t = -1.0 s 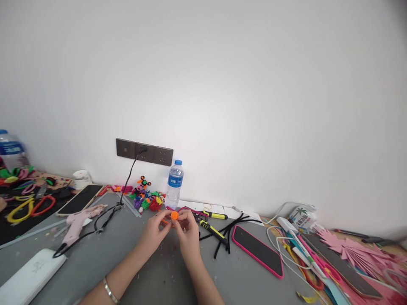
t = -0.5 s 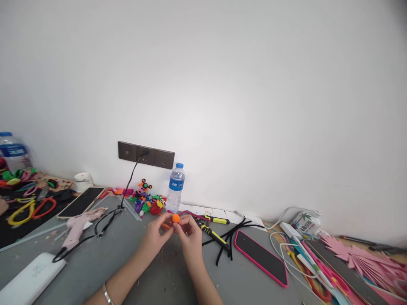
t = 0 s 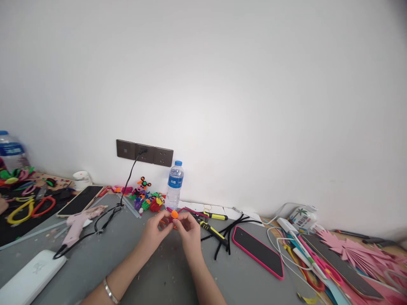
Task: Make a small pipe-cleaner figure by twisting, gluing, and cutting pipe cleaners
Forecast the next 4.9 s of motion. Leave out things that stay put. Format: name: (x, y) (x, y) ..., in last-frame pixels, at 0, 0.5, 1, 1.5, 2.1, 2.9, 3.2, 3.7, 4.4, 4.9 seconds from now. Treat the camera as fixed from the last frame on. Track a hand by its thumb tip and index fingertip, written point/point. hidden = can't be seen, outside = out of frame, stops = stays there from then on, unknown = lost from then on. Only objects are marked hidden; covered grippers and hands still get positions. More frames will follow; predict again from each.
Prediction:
left hand: (174, 221)/(173, 222) (175, 222)/(175, 222) (171, 214)/(174, 214) (171, 213)/(173, 213) (171, 213)/(173, 213) (172, 214)/(174, 214) (172, 215)/(175, 215) (173, 215)/(176, 215) (175, 220)/(176, 217) (176, 220)/(176, 218)
right hand: (175, 219)/(177, 221) (178, 216)/(178, 220) (183, 213)/(183, 218) (188, 211)/(188, 212) (185, 213)/(184, 211) (178, 220)/(179, 217) (176, 223)/(179, 217) stops

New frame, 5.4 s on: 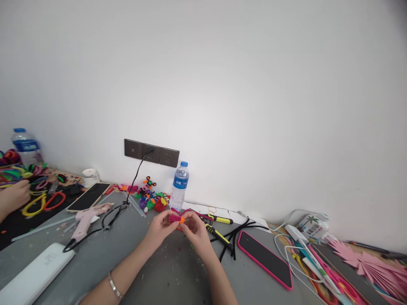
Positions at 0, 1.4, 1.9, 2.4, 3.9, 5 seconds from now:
orange and magenta pipe-cleaner figure: (179, 219) (178, 214) (181, 214) (183, 216) (181, 245) (181, 243)
left hand: (181, 221)/(179, 219) (177, 217)/(170, 220) (179, 219)/(176, 217) (181, 221)/(182, 216) (183, 244)/(188, 241) (182, 246)/(184, 245)
right hand: (181, 222)/(183, 221) (180, 221)/(183, 214) (182, 218)/(182, 218) (189, 214)/(188, 215) (210, 213)/(211, 207) (205, 211)/(206, 208)

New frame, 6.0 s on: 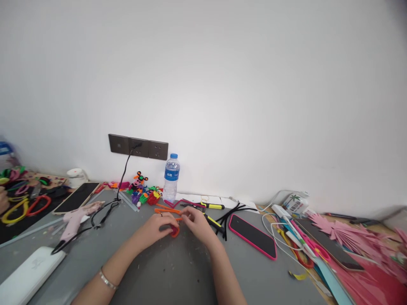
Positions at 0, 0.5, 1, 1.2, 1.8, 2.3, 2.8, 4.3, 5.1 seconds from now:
orange and magenta pipe-cleaner figure: (175, 230) (175, 230) (175, 232) (175, 234) (177, 230) (175, 228) (175, 229) (171, 228) (170, 212)
left hand: (172, 229)/(177, 229) (173, 229)/(178, 229) (172, 229)/(178, 227) (172, 230)/(177, 229) (175, 230)/(178, 230) (176, 229)/(178, 227) (175, 228)/(175, 226) (172, 219)/(169, 217) (168, 207)/(167, 206)
right hand: (184, 217)/(180, 216) (180, 229)/(178, 231) (180, 241)/(179, 243) (180, 242)/(178, 246) (187, 229)/(185, 231) (182, 221)/(179, 224) (182, 226)/(179, 227) (184, 230)/(182, 232) (179, 210)/(178, 212)

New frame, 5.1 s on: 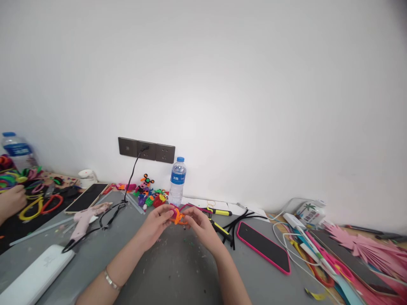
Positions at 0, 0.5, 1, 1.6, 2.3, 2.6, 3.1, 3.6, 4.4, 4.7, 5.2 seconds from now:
left hand: (175, 211)/(174, 210) (176, 214)/(177, 212) (178, 216)/(178, 215) (178, 216)/(176, 214) (177, 215)/(175, 215) (175, 213)/(174, 213) (176, 214)/(173, 213) (173, 211)/(171, 211) (173, 207)/(171, 218) (173, 208)/(172, 218) (172, 209)/(175, 211)

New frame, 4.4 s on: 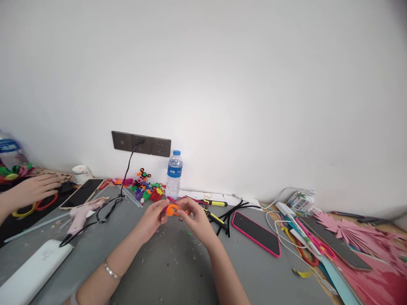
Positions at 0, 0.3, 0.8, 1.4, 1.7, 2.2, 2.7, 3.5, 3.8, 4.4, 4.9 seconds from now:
orange and magenta pipe-cleaner figure: (172, 209) (170, 209) (173, 209) (175, 225) (173, 227) (170, 221) (170, 224) (174, 224) stops
left hand: (170, 199)/(168, 210) (170, 200)/(169, 210) (169, 201)/(172, 203) (176, 221)/(180, 219) (172, 221)/(176, 222) (169, 221)/(173, 212) (170, 221)/(172, 215) (172, 222)/(181, 220) (173, 221)/(181, 218) stops
right hand: (179, 209)/(177, 206) (177, 209)/(178, 209) (178, 212)/(178, 215) (185, 216)/(186, 211) (181, 223)/(180, 221) (176, 232)/(176, 229) (178, 230)/(177, 230) (182, 229)/(180, 232) (184, 226)/(182, 229) (186, 222)/(182, 224) (183, 221)/(180, 224)

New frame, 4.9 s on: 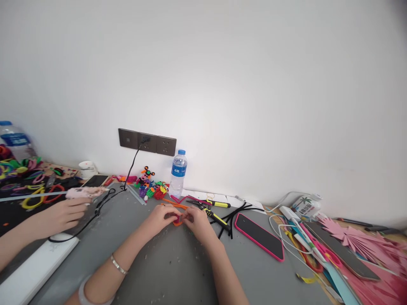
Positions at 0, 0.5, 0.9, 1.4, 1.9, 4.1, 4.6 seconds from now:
orange and magenta pipe-cleaner figure: (177, 220) (177, 221) (178, 221) (177, 220) (177, 220) hidden (178, 202)
pale pink hot glue gun: (79, 194) (79, 194) (79, 194) (79, 194) (79, 194) (99, 205) (86, 194)
right hand: (186, 220)/(183, 222) (183, 223)/(182, 228) (181, 225)/(182, 229) (185, 222)/(184, 228) (183, 214)/(181, 219) (65, 226)/(83, 214) (84, 214)/(89, 203)

